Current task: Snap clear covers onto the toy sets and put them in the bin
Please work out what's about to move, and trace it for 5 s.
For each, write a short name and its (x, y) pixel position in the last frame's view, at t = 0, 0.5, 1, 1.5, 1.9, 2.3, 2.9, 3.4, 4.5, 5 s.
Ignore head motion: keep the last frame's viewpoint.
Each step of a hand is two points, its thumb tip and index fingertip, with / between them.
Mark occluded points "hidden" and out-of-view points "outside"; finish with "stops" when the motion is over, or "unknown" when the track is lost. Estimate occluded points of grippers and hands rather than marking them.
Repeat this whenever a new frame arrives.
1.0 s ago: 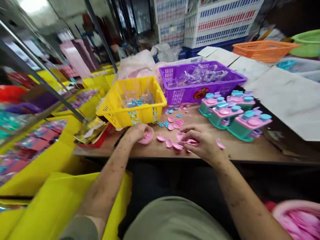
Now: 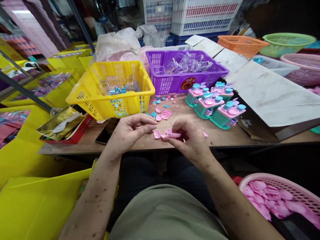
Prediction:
pink oval toy dish: hidden hidden hidden hidden (163, 116) (160, 117) (155, 129) (163, 139) (161, 142) hidden
left hand: (158, 126)/(156, 125) (171, 135)/(167, 131) (174, 140)/(168, 137) (146, 126)/(144, 118) (128, 130)/(128, 130) (131, 122)/(131, 124) (147, 120)/(145, 117) (159, 136)/(156, 133) (161, 144)/(160, 142) (133, 129)/(132, 130)
right hand: (163, 137)/(167, 131) (166, 144)/(169, 146) (169, 145)/(171, 147) (164, 129)/(166, 129) (156, 118)/(157, 117) (160, 120)/(157, 119) (157, 133)/(155, 132) (159, 147)/(161, 141) (161, 146)/(161, 144) (164, 121)/(160, 118)

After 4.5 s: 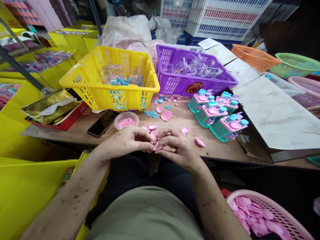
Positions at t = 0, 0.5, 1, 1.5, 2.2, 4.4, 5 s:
pink oval toy dish: hidden (165, 117) (171, 119) (172, 138) (175, 152) hidden hidden
left hand: (157, 148)/(156, 145) (129, 125)/(128, 126) (131, 118)/(132, 117) (165, 131)/(164, 126) (175, 147)/(174, 140) (151, 134)/(152, 126) (126, 125)/(127, 126)
right hand: (157, 150)/(157, 148) (163, 123)/(159, 119) (169, 118)/(165, 115) (179, 150)/(177, 140) (175, 167)/(177, 162) unknown

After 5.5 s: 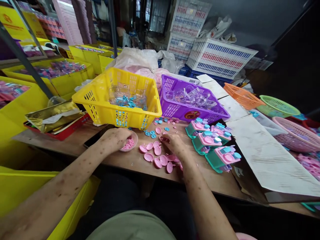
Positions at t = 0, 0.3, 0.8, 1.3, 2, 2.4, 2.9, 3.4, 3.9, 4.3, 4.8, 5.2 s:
pink oval toy dish: (168, 136) (168, 135) (163, 158) (166, 172) (165, 168) hidden hidden hidden hidden hidden hidden hidden
pink oval toy dish: (158, 131) (158, 131) (158, 131) (158, 131) (158, 131) (158, 131) (170, 136) (165, 151) (161, 164) (161, 169) (160, 173) (161, 174)
left hand: (127, 138)/(132, 139) (129, 134)/(133, 133) (155, 147)/(150, 144) (167, 163)/(164, 161) (163, 163)/(163, 161) (124, 141)/(123, 142) (124, 141)/(127, 140) (129, 133)/(133, 130) (138, 143)/(139, 142) (155, 165)/(155, 161) (156, 171)/(157, 172) (161, 173)/(157, 176)
right hand: (164, 140)/(159, 138) (170, 140)/(166, 138) (164, 162)/(161, 164) (164, 173)/(161, 175) (163, 168)/(162, 169) (156, 153)/(155, 151) (169, 135)/(166, 133) (162, 154)/(161, 153) (158, 163)/(156, 162) (158, 175)/(157, 174) (158, 180)/(157, 179) (159, 180)/(158, 180)

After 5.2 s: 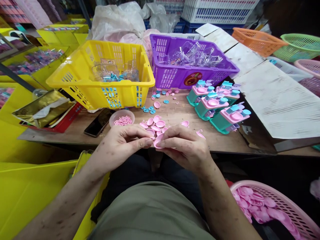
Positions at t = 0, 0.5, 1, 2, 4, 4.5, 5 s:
pink oval toy dish: (157, 105) (157, 105) (156, 107) (158, 133) hidden hidden hidden
bunch of pink oval dishes: (154, 126) (154, 126) (154, 126) (154, 126) (177, 133) (178, 123) (179, 111)
left hand: (158, 141)/(155, 145) (129, 119)/(128, 113) (119, 125)/(120, 127) (145, 123)/(145, 121) (168, 132)/(162, 123) unknown
right hand: (158, 148)/(156, 148) (158, 131)/(157, 131) (158, 108)/(153, 107) (159, 137)/(160, 132) (168, 127)/(170, 125) unknown

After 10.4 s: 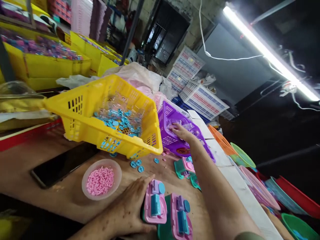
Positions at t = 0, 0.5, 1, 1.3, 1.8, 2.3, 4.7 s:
pink and teal toy set: (154, 203) (154, 203) (155, 198) (152, 196) (151, 194) (153, 192) (161, 194)
clear plastic cover: hidden hidden hidden (174, 128) (176, 130) (182, 161) (151, 198)
left hand: (151, 234)/(154, 179) (151, 232)/(155, 178) (154, 231)/(156, 179) (152, 229)/(155, 179) (152, 230)/(155, 178) (154, 230)/(154, 178) (155, 224)/(153, 188)
right hand: (169, 126)/(170, 126) (168, 133)/(168, 132) unknown

